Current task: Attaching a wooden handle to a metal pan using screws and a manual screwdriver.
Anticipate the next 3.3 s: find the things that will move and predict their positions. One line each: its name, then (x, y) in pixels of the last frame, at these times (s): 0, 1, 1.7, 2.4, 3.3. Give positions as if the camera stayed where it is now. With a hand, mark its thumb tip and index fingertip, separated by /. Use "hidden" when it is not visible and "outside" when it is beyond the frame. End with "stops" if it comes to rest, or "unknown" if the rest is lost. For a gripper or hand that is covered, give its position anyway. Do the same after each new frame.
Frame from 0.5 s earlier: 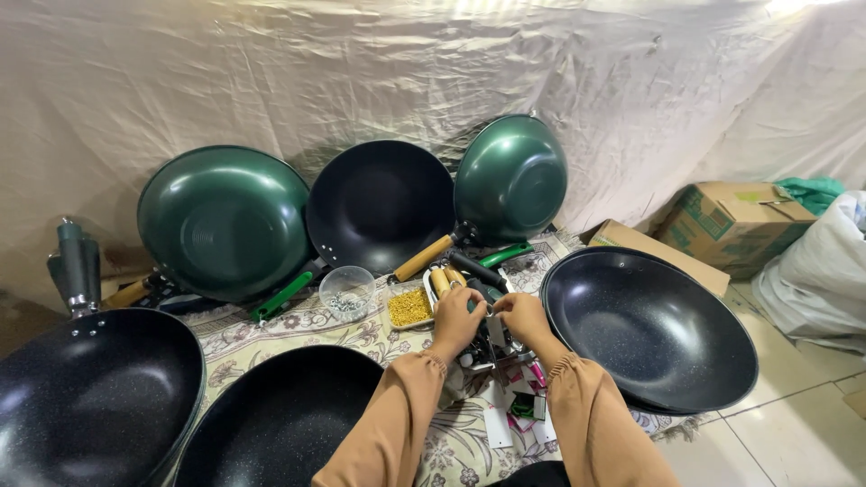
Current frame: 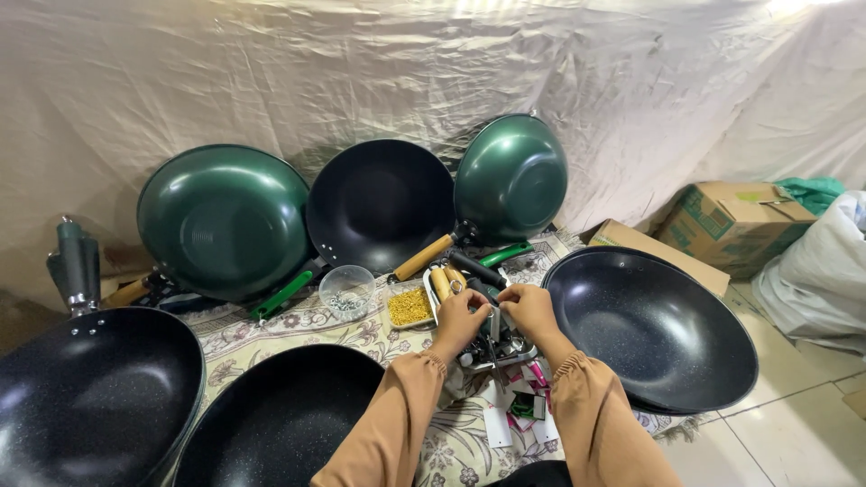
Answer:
left hand: (491, 306)/(487, 305) (479, 302)/(476, 291) (480, 303)/(478, 292) (479, 306)/(475, 287) (483, 303)/(486, 286)
right hand: (501, 307)/(497, 299) (482, 301)/(493, 270) (485, 300)/(505, 263) (485, 302)/(502, 260) (487, 301)/(494, 268)

